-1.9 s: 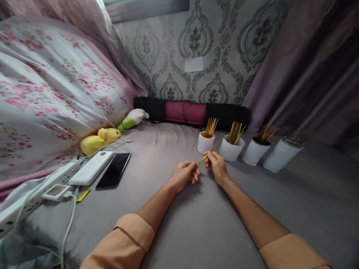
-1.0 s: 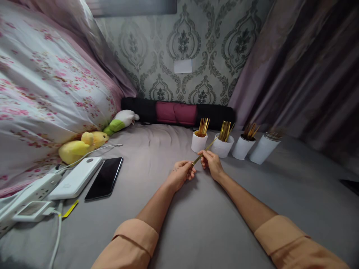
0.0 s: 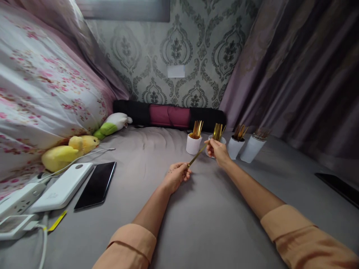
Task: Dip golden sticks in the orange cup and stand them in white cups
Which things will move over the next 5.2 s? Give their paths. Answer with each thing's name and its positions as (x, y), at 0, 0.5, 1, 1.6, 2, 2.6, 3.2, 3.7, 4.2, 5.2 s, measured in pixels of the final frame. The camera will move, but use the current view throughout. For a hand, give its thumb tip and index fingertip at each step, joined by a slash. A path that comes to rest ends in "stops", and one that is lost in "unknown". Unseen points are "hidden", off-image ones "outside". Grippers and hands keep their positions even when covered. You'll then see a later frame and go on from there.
golden stick: (197, 155) (199, 153) (200, 151) (210, 131) (210, 124) (203, 124) (200, 127) (198, 129) stops
left hand: (189, 163)/(190, 165) (189, 163)/(190, 165) (186, 164)/(188, 163) (180, 161)/(183, 159) stops
right hand: (210, 138)/(205, 143) (212, 135)/(209, 139) (214, 132)/(212, 137) (226, 111)/(224, 117) (225, 104)/(223, 110) (210, 107)/(208, 111) (202, 114)/(200, 117) (199, 119)/(196, 122) (198, 121)/(195, 124) (194, 120)/(194, 121)

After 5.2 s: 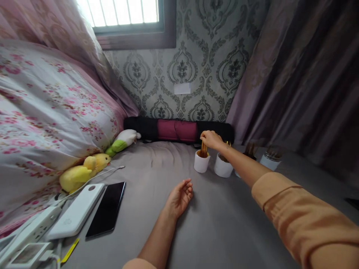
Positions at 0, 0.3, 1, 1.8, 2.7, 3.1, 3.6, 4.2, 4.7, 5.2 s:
tall white cup: (269, 163) (269, 163) (269, 163) (269, 163) (269, 163) (276, 166) (280, 162) (271, 149) (264, 146) (262, 146)
left hand: (187, 181)/(190, 180) (187, 181)/(190, 180) (188, 185)/(191, 181) (204, 190)/(205, 186) (248, 182)/(249, 180) (244, 179)/(247, 178) (245, 179)/(248, 178) stops
right hand: (201, 138)/(201, 139) (207, 138)/(206, 139) (234, 146)/(230, 147) (295, 170)/(289, 170) (281, 159)/(276, 160) (280, 156)/(279, 160) (286, 151)/(285, 155) (273, 140)/(273, 142) (263, 138)/(263, 139) (260, 137)/(260, 138)

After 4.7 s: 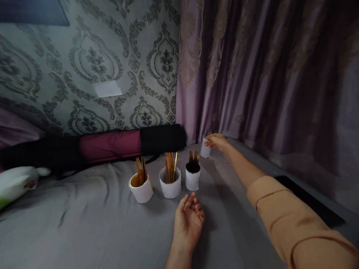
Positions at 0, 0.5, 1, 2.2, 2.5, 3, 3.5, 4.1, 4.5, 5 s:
right hand: (206, 137)/(206, 138) (203, 136)/(203, 137) (203, 137)/(203, 138) (201, 136)/(201, 137) (200, 135)/(200, 136) (204, 135)/(201, 133) (208, 144)/(205, 144) (206, 156)/(204, 157) (204, 162)/(201, 164) (198, 168)/(193, 169)

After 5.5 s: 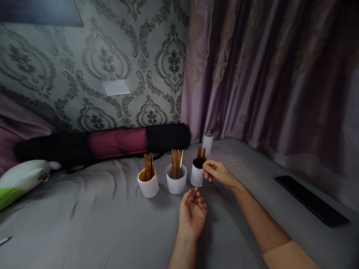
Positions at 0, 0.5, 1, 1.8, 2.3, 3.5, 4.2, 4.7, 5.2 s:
white cup with black interior: (197, 173) (201, 167) (212, 157) (213, 152) stops
left hand: (193, 191)/(196, 190) (193, 192)/(195, 190) (192, 192)/(194, 190) (192, 192)/(194, 190) (191, 192)/(194, 190) (188, 191)/(190, 190) (185, 191)/(187, 190) (183, 192)/(184, 190) (181, 192)/(183, 189)
right hand: (205, 166)/(204, 170) (209, 158)/(208, 162) (216, 149)/(216, 152) (215, 144)/(215, 147) (214, 144)/(213, 147) (215, 144)/(214, 145) (205, 148)/(203, 149) (188, 165)/(184, 166) (183, 169)/(179, 172)

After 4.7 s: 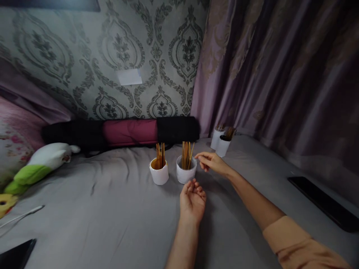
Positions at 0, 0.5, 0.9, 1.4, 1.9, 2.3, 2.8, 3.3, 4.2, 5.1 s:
wide white cup: (186, 170) (186, 170) (186, 170) (187, 170) (200, 164) (213, 162) (229, 162) (233, 159) stops
right hand: (200, 157)/(195, 158) (194, 161)/(189, 163) (193, 161)/(194, 167) (195, 162)/(195, 167) (208, 157)/(207, 162) (224, 156)/(222, 160) (237, 156)/(236, 161) (240, 153)/(239, 158) (240, 151)/(239, 155) (241, 150)/(239, 155)

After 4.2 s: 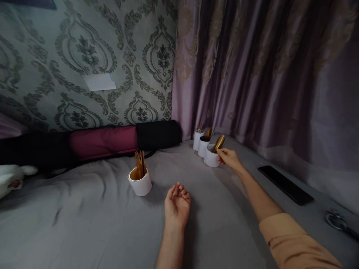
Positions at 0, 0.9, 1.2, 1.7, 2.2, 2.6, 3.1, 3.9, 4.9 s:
white cup with orange interior: (140, 183) (140, 183) (140, 183) (140, 183) (140, 183) (140, 183) (137, 182) (148, 179) (184, 170)
left hand: (177, 187)/(179, 185) (177, 187)/(178, 185) (175, 187)/(176, 185) (173, 188)/(173, 186) (164, 187)/(165, 186) (159, 188)/(160, 188) (157, 190)/(157, 189) unknown
right hand: (217, 150)/(217, 154) (217, 149)/(217, 153) (219, 149)/(216, 151) (211, 148)/(207, 150) (173, 160)/(171, 164) (150, 172)/(147, 172) (132, 186)/(130, 187) (145, 175)/(147, 178) (185, 169)/(185, 170)

